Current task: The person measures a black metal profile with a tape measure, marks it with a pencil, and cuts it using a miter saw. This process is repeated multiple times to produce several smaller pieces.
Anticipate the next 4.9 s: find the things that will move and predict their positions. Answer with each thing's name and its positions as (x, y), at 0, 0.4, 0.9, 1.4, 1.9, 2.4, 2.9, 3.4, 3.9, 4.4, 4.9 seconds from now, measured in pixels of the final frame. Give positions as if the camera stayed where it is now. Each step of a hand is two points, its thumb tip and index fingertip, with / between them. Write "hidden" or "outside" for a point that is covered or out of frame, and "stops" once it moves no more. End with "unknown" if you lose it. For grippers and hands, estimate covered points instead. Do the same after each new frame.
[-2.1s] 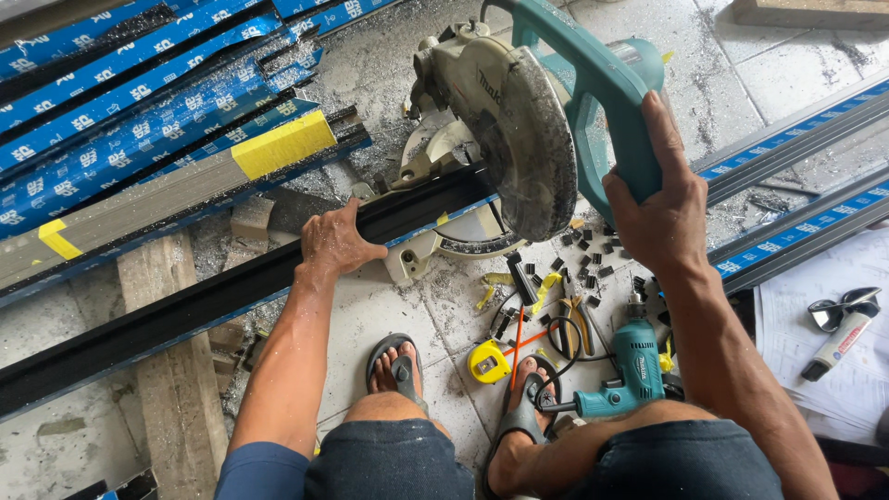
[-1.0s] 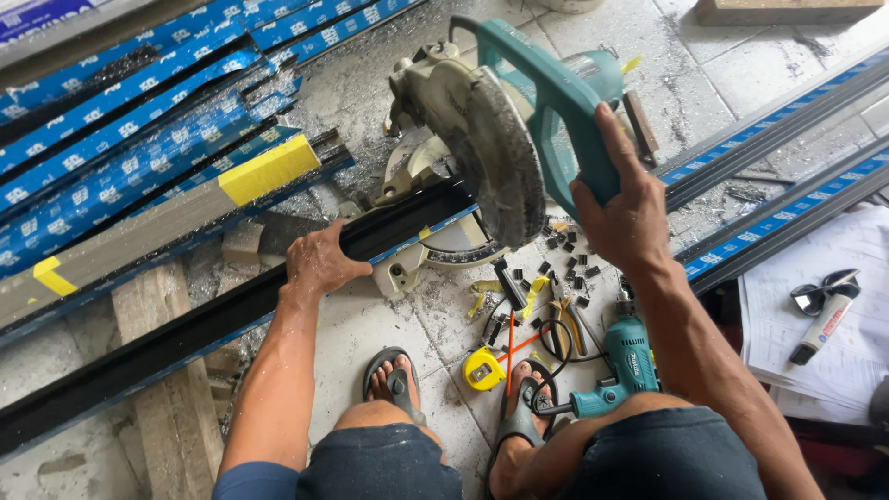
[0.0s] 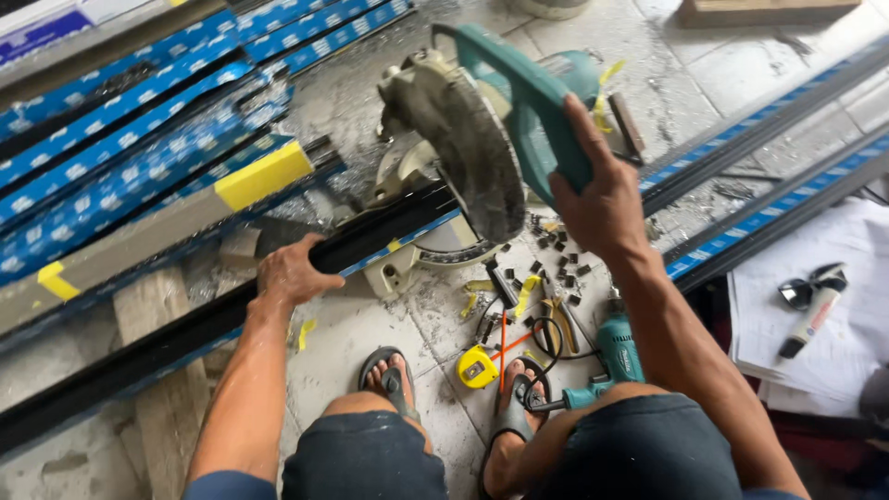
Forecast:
long black metal profile: (229, 314) (219, 321) stops

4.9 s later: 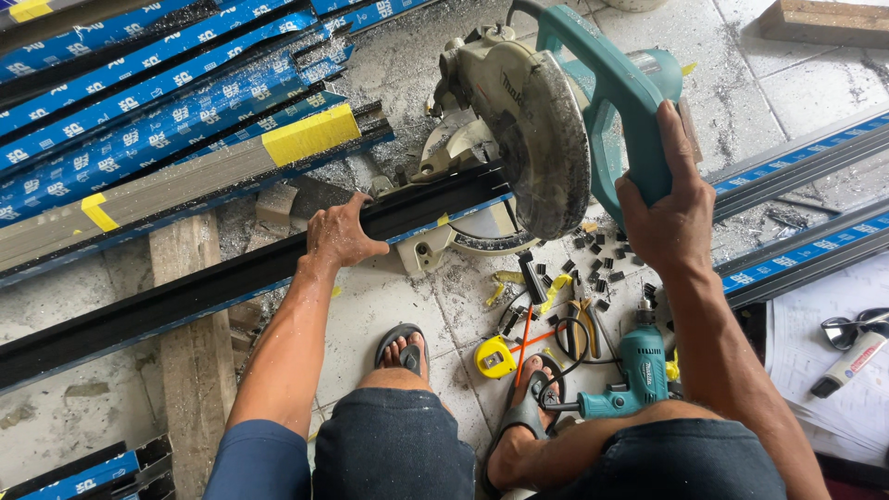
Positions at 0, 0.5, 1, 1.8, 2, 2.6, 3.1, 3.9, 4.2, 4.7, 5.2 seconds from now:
long black metal profile: (249, 274) (248, 275) (249, 274) (250, 274) (251, 273) (251, 274) (252, 275) (243, 308) (270, 300) (278, 287) (273, 277)
miter saw with teal handle: (543, 133) (542, 134) (542, 134) (540, 135) (540, 135) (539, 135) (540, 137) (542, 128) (545, 111) stops
small square profile offcut: (511, 321) (511, 321) (511, 321) (511, 321) (511, 321) (511, 321) (511, 321) (511, 321) (511, 321) (495, 280) (478, 237)
left hand: (389, 252)/(367, 206) (391, 249)/(369, 204) (392, 248)/(372, 202) (399, 247)/(375, 197) (399, 246)/(377, 195) (401, 244)/(378, 193) (403, 246)/(379, 195) (345, 296)/(329, 256) (362, 288)/(337, 251) (440, 261)/(429, 216) (451, 261)/(433, 204)
right hand: (628, 184)/(667, 104) (627, 184)/(668, 102) (627, 185)/(667, 103) (625, 187)/(666, 105) (626, 189)/(665, 110) (627, 188)/(667, 108) (627, 187)/(667, 107) (639, 142)/(689, 75) (599, 250)/(625, 206) (521, 346)/(515, 297) (499, 257)/(478, 207)

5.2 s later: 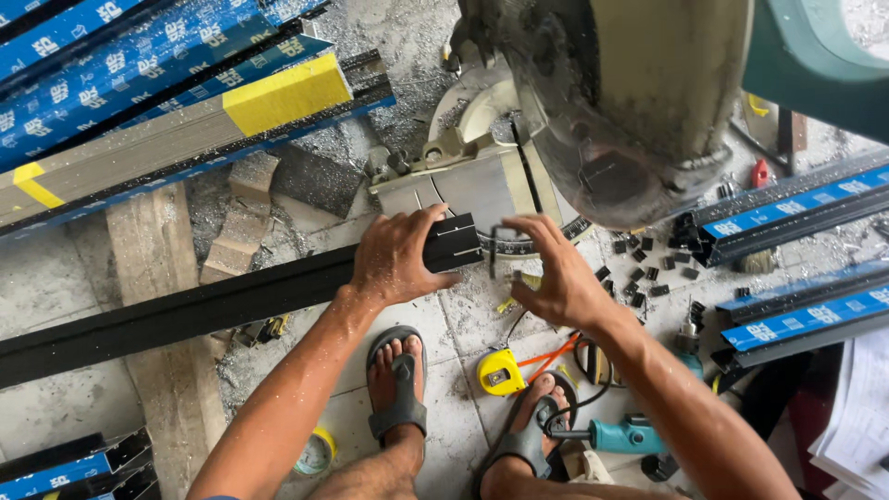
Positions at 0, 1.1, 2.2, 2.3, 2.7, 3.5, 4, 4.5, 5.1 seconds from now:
long black metal profile: (236, 301) (227, 299) (253, 291) (255, 289) (252, 288) (249, 292) (248, 293) (224, 321) (197, 336)
small square profile offcut: (497, 253) (458, 234) (462, 237) (462, 236) (458, 235) (459, 237) (463, 237) (469, 256) (468, 370)
left hand: (461, 279)/(444, 205) (466, 260)/(446, 185) (465, 263)/(451, 204) (466, 262)/(452, 205) (461, 264)/(447, 204) (462, 265)/(449, 207) (464, 262)/(451, 208) (472, 278)/(460, 233) (460, 386)/(474, 337)
right hand: (522, 284)/(501, 219) (486, 264)/(482, 181) (508, 385)/(510, 365) (508, 386)/(512, 363) (506, 384)/(511, 360) (508, 384)/(513, 360) (508, 385)/(513, 361) (510, 384)/(516, 358) (703, 342)/(714, 330)

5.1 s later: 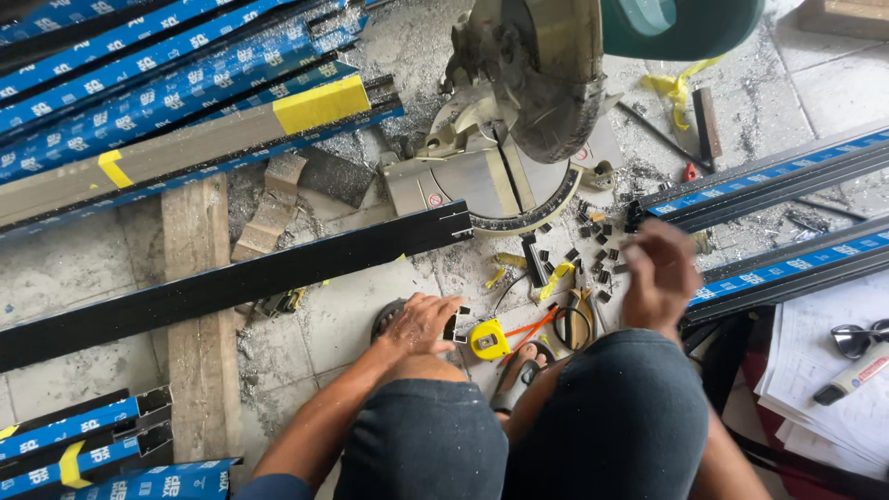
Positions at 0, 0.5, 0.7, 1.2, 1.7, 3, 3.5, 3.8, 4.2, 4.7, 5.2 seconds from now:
long black metal profile: (233, 285) (234, 277) (260, 246) (266, 230) stops
miter saw with teal handle: (545, 69) (549, 47) (546, 45) (552, 64) (548, 100) (550, 109) stops
left hand: (453, 346)/(465, 299) (351, 268)/(332, 222) (386, 237)/(366, 184) (392, 220)/(382, 167) (385, 221)/(381, 170) (381, 220)/(382, 171) (377, 220)/(383, 170) (375, 219)/(383, 169) (378, 220)/(383, 169) (381, 220)/(383, 169) (386, 220)/(383, 169)
right hand: (628, 242)/(634, 233) outside outside (648, 46)/outside (632, 148)/(684, 56) (627, 166)/(680, 78) stops

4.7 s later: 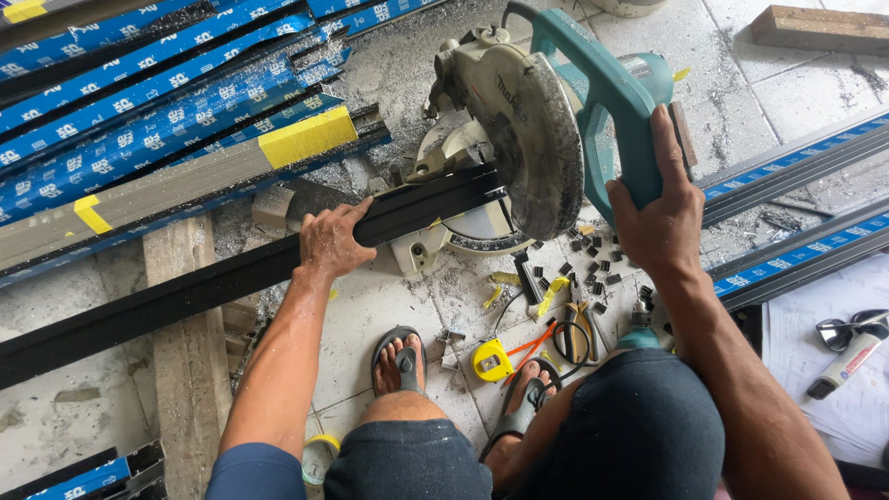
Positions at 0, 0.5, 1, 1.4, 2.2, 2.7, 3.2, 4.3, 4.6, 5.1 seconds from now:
long black metal profile: (247, 274) (249, 274) (249, 274) (250, 274) (251, 273) (251, 272) (253, 272) (254, 273) (254, 270) (233, 305)
left hand: (372, 250)/(370, 199) (376, 250)/(371, 199) (383, 249)/(370, 199) (389, 246)/(369, 198) (381, 245)/(365, 190) (382, 245)/(367, 180) (388, 243)/(371, 170) (396, 241)/(377, 166) (401, 243)/(375, 168) (332, 297)/(327, 246)

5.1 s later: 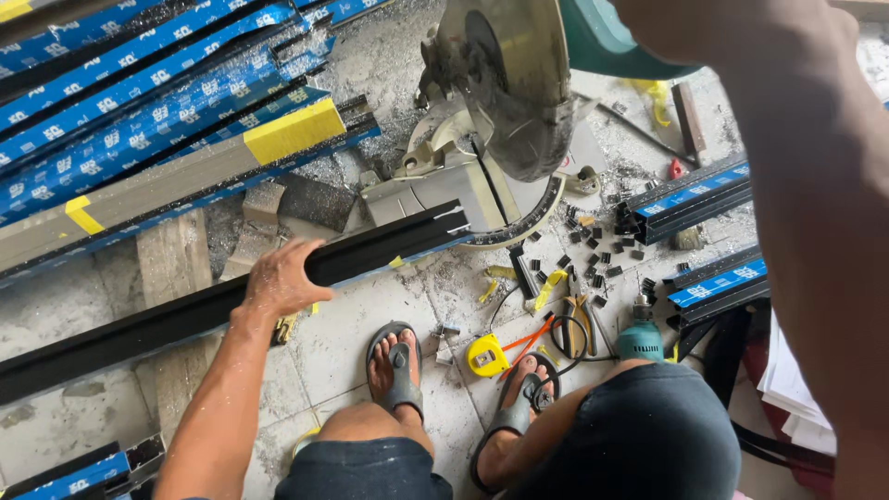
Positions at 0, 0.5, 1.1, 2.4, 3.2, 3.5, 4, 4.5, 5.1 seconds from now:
long black metal profile: (229, 301) (245, 305) (249, 291) (255, 269) (282, 258) (280, 260) (272, 264) (263, 269) (218, 304)
small square profile offcut: (446, 342) (446, 342) hidden (433, 231) (430, 232) (430, 233) (432, 234) stops
left hand: (328, 292)/(323, 241) (382, 289)/(368, 223) (428, 260)/(423, 206) (443, 245)/(424, 191) (441, 249)/(427, 201) (439, 250)/(425, 202) (440, 250)/(427, 204) (441, 250)/(427, 205) (445, 255)/(424, 211)

